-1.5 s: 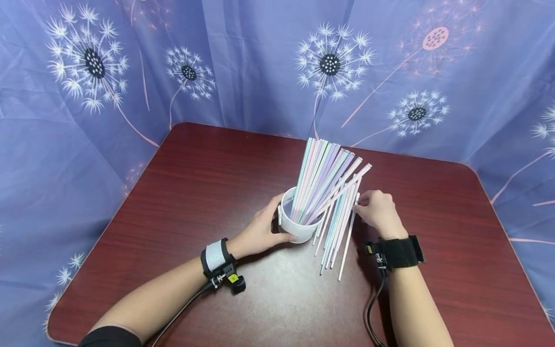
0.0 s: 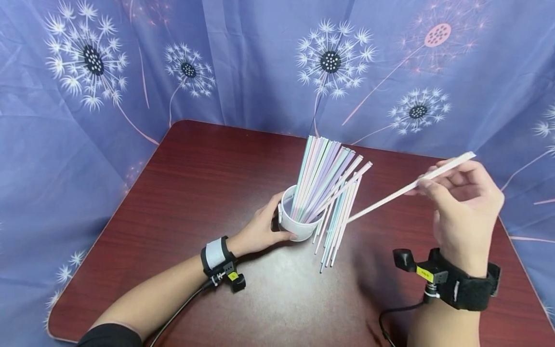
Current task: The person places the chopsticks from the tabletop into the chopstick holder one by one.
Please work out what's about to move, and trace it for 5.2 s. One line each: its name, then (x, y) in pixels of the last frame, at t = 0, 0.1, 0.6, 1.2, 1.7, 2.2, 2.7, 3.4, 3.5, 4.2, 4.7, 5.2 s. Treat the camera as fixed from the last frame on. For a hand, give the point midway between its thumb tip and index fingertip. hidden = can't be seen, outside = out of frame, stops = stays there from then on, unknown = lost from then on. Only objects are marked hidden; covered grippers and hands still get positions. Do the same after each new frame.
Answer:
pale pink chopstick: (410, 188) (399, 190) (351, 191) (338, 198) (341, 200) (341, 200) (341, 200) (341, 200) (341, 200) hidden hidden hidden
pink chopstick: hidden hidden hidden hidden (344, 224) (357, 232) (362, 237) (394, 187) (376, 190) (345, 200) (340, 198) (340, 198)
right hand: (431, 174) (431, 175) (371, 185) (354, 197) (359, 202) (361, 211) (364, 207) (407, 180) (394, 183) (354, 200) (359, 198) (352, 201)

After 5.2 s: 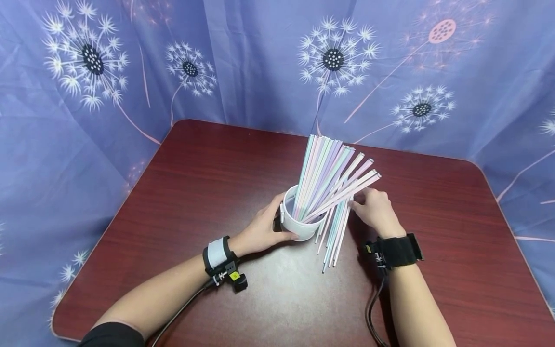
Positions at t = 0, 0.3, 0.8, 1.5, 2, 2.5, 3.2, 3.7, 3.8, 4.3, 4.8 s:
cream chopstick: (343, 226) (347, 228) (359, 228) (395, 186) (345, 197) stops
purple chopstick: hidden hidden hidden hidden hidden (348, 224) (346, 226) (361, 241) (363, 243) (380, 218) (404, 191)
right hand: (355, 201) (356, 203) (370, 192) (429, 170) (364, 193) (366, 199) (360, 204) (363, 208) (363, 209) (394, 184) (440, 172)

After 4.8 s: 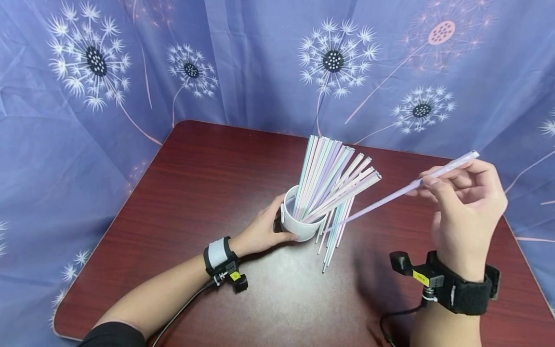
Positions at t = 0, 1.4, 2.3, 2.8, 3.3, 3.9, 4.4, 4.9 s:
purple chopstick: (403, 191) (344, 197) stops
pink chopstick: hidden hidden hidden (354, 219) (372, 227) (372, 233) (392, 202) (402, 183)
right hand: (439, 172) (366, 191) (350, 199) (365, 205) (372, 209) (371, 208) (400, 185) (403, 180)

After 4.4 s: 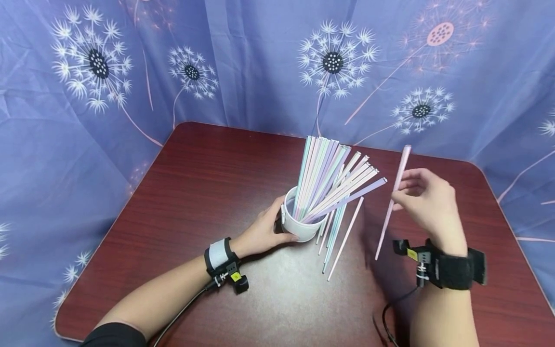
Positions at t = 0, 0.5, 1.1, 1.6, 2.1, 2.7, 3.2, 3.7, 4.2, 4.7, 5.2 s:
pink chopstick: (392, 202) (401, 183) (347, 201) (345, 199) (346, 199) (346, 199) (346, 199) hidden hidden hidden hidden
pink chopstick: (345, 239) (345, 239) (345, 239) (345, 239) (345, 239) (368, 237) (396, 198) (363, 196) (345, 201) (339, 203) (338, 203)
right hand: (399, 185) (402, 180) (361, 202) (385, 182) (361, 214) (371, 199) (431, 172) (393, 185) (366, 194) (358, 202) (361, 197)

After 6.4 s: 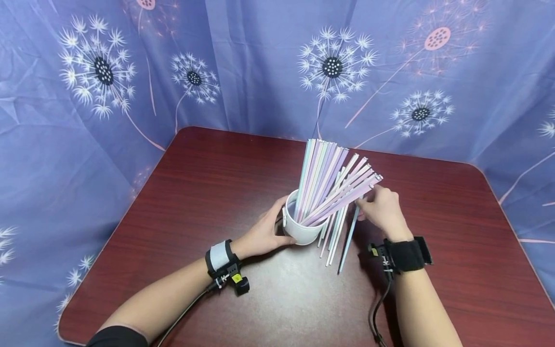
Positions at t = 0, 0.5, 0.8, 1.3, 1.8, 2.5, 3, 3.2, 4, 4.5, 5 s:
light blue chopstick: (350, 233) (393, 195) (396, 191) (353, 199) (341, 202) stops
cream chopstick: hidden hidden hidden hidden hidden (339, 226) (339, 226) (339, 226) (344, 228) (355, 234) (358, 238)
right hand: (364, 203) (415, 164) (427, 171) (374, 192) (357, 197) (363, 193) (365, 189) (359, 195) (353, 206) (358, 210) (356, 215)

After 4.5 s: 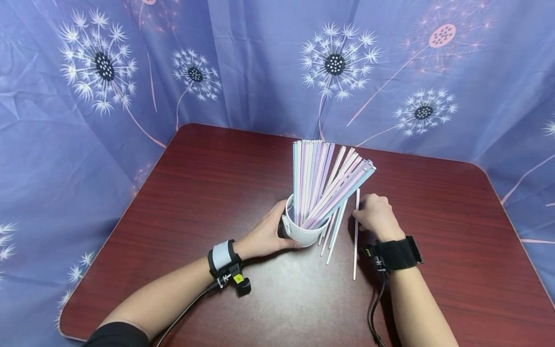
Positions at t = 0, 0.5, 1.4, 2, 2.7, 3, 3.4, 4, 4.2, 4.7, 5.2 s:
cream chopstick: (356, 233) (359, 236) (397, 195) (388, 192) (343, 202) (343, 202) (343, 200) (349, 208) stops
right hand: (359, 209) (357, 214) (413, 176) (409, 184) (351, 203) (350, 203) (349, 201) (359, 201) (359, 197) (347, 207) (348, 208)

